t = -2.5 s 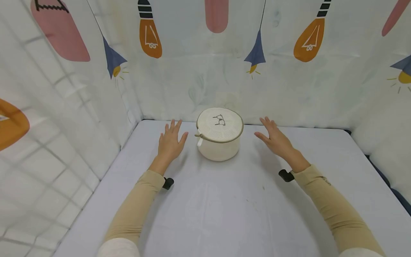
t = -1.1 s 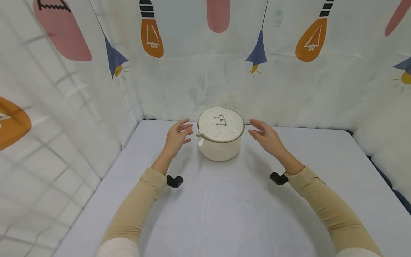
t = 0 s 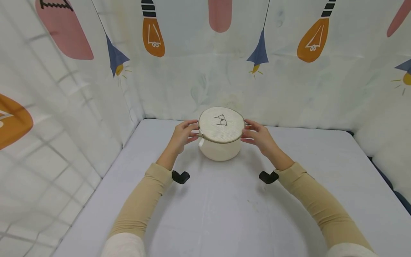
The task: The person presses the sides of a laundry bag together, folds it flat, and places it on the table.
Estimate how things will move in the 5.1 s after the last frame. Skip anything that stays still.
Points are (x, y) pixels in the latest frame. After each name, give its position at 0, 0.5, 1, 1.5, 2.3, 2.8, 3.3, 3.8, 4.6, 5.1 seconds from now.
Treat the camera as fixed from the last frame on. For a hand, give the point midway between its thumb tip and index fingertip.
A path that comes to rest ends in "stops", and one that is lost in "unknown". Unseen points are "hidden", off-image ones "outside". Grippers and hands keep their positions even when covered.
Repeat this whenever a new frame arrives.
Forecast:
left hand: (191, 122) (193, 123) (192, 123) (193, 124) (193, 127) (193, 129) (193, 131) (193, 131) (193, 134) (193, 135)
right hand: (239, 125) (236, 123) (236, 123) (236, 124) (235, 127) (234, 129) (233, 131) (234, 131) stops

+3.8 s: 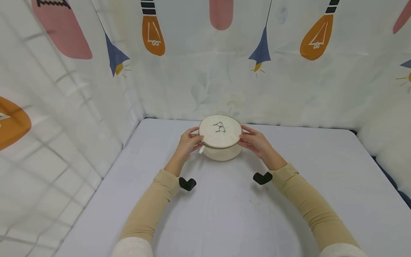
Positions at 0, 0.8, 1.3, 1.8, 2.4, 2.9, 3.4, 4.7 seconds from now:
right hand: (236, 131) (234, 132) (234, 134) (234, 136) (234, 137) (233, 139) stops

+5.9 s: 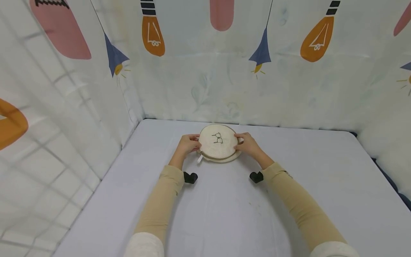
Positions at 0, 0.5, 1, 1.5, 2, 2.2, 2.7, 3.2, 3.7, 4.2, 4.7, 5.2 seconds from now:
left hand: (194, 141) (194, 139) (194, 140) (194, 141) (194, 140) (194, 140) (194, 142) (194, 142) (197, 138) (201, 140) (206, 143) (206, 146)
right hand: (229, 141) (228, 139) (229, 139) (228, 141) (226, 141) (226, 142) (225, 143) (225, 141) (223, 139) (221, 142) (220, 144) (218, 147)

